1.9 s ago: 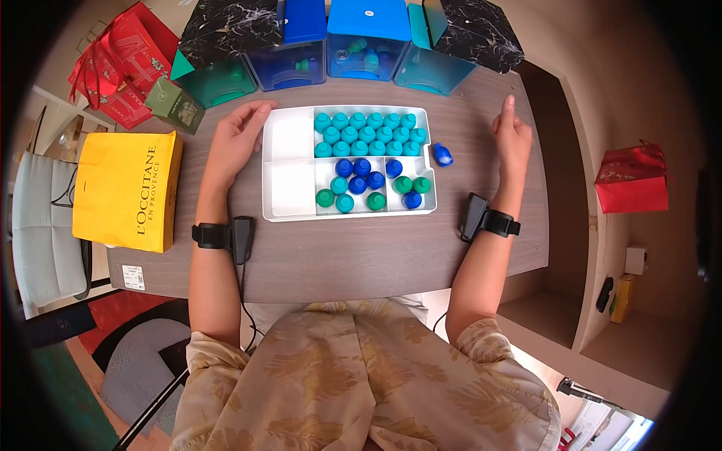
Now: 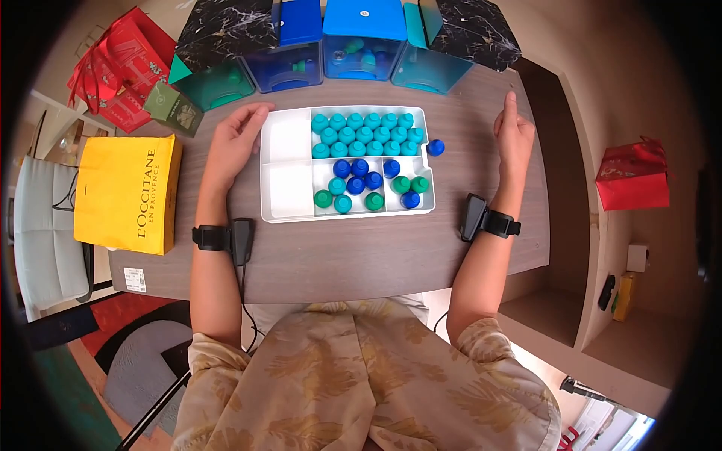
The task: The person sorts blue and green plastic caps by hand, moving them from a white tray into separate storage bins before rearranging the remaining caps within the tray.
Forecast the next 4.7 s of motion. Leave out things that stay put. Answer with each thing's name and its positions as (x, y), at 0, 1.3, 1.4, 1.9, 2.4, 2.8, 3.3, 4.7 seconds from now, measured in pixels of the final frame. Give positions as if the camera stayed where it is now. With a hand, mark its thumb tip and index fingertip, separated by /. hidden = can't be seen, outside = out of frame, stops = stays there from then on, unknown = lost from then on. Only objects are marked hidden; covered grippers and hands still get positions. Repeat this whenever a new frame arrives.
blue plastic cap: (435, 148) (443, 118) (442, 118) (444, 120) (454, 120) (454, 120) hidden (436, 132)
right hand: (510, 93)/(498, 133) (457, 122)/(453, 112) (456, 123)/(453, 113) (456, 125)/(452, 116) (497, 101)/(488, 111) (514, 97)/(510, 104) (472, 79)/(470, 62) (440, 137)/(438, 121)

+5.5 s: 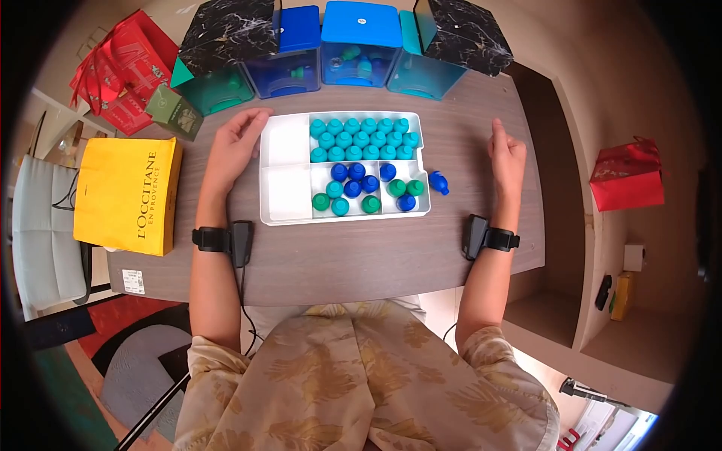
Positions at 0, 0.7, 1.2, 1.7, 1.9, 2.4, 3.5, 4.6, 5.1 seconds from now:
blue plastic cap: (439, 183) (439, 183) (439, 183) (439, 183) (442, 213) (449, 146) (408, 264) stops
right hand: (495, 119)/(490, 154) (488, 119)/(485, 156) (487, 119)/(484, 156) (453, 195)/(455, 172) (441, 230)/(442, 201) (451, 156)/(447, 136) (480, 120)/(481, 150) (491, 119)/(488, 155) (461, 178)/(465, 178)

